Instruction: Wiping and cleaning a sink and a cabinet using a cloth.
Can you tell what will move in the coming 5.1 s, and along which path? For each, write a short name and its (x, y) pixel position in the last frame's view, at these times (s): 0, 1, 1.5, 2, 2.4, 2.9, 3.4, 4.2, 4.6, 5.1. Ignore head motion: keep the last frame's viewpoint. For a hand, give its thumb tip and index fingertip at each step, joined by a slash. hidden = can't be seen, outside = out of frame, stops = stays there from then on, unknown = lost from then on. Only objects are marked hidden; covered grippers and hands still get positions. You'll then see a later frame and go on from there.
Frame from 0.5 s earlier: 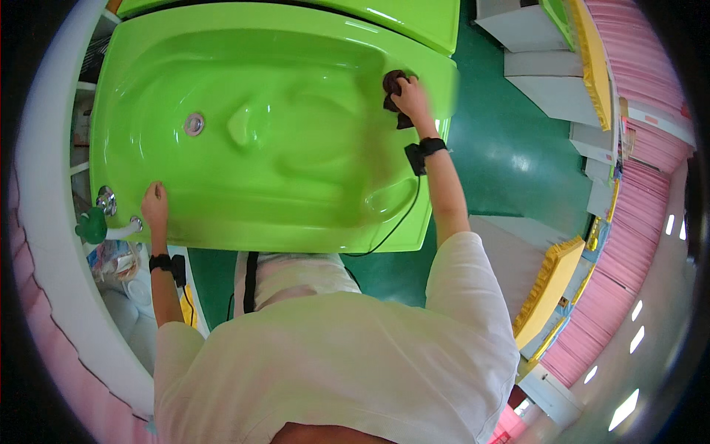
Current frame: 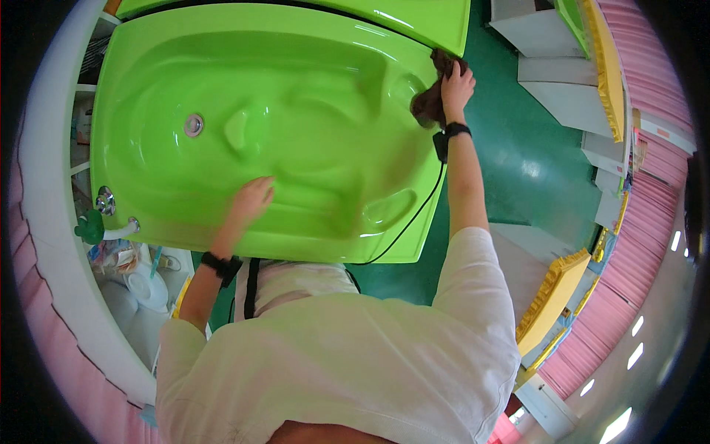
dark brown cloth: (436, 91) (400, 126) (442, 135) (417, 135) (433, 149) (414, 138) (406, 132) (437, 97) (408, 87) (386, 107)
left hand: (270, 191)/(270, 177) (368, 190)/(366, 165) (365, 201)/(368, 173) (362, 202)/(366, 171) (362, 201)/(366, 170) (360, 202)/(366, 171) (359, 201)/(365, 171) (361, 202)/(366, 172) (359, 195)/(360, 170) (297, 169)/(290, 150)
right hand: (447, 75)/(456, 62) (405, 109)/(413, 100) (444, 119)/(448, 104) (417, 116)/(421, 111) (442, 136)/(448, 125) (413, 131)/(414, 113) (415, 135)/(416, 114) (439, 77)/(445, 63) (372, 90)/(365, 80) (359, 89)/(364, 84)

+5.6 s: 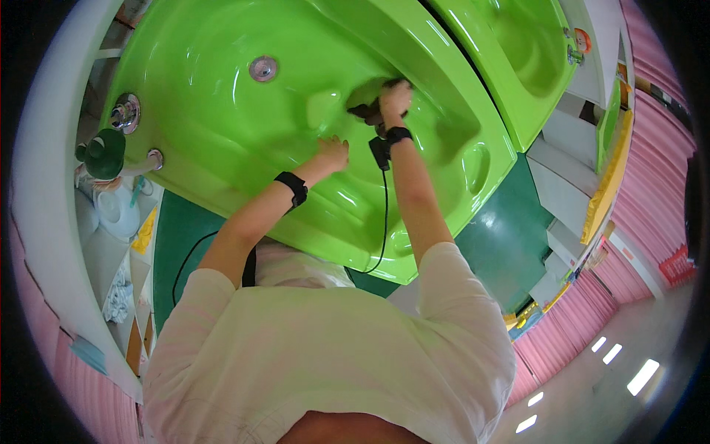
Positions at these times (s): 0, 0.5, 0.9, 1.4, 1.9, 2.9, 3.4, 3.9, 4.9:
dark brown cloth: (377, 107) (349, 125) (376, 99) (370, 117) (364, 84) (382, 99) (358, 141) (297, 151) (384, 136)
left hand: (345, 162)/(343, 142) (344, 160)/(342, 142) (343, 160)/(340, 144) (346, 159)/(343, 143) (339, 158)/(335, 141) (321, 137)/(315, 128) (301, 137)/(293, 127) (276, 140)/(269, 122) (261, 128)/(261, 108)
right hand: (387, 88)/(399, 86) (350, 118)/(356, 106) (370, 87)/(381, 70) (375, 99)/(379, 84) (359, 90)/(363, 70) (372, 95)/(376, 77) (357, 145)/(351, 128) (300, 155)/(290, 137) (378, 135)/(393, 120)

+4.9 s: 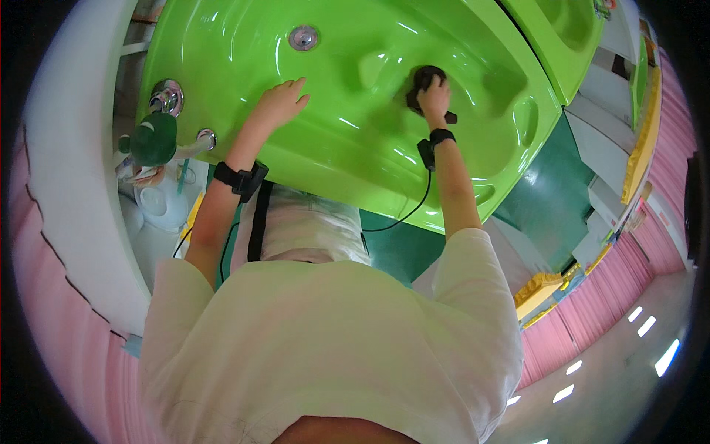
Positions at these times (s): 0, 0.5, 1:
dark brown cloth: (427, 91) (401, 136) (426, 165)
left hand: (306, 96)/(302, 77) (315, 90)/(311, 72) (311, 79)/(305, 64)
right hand: (421, 90)/(433, 74) (399, 146)/(396, 126) (427, 159)/(429, 148)

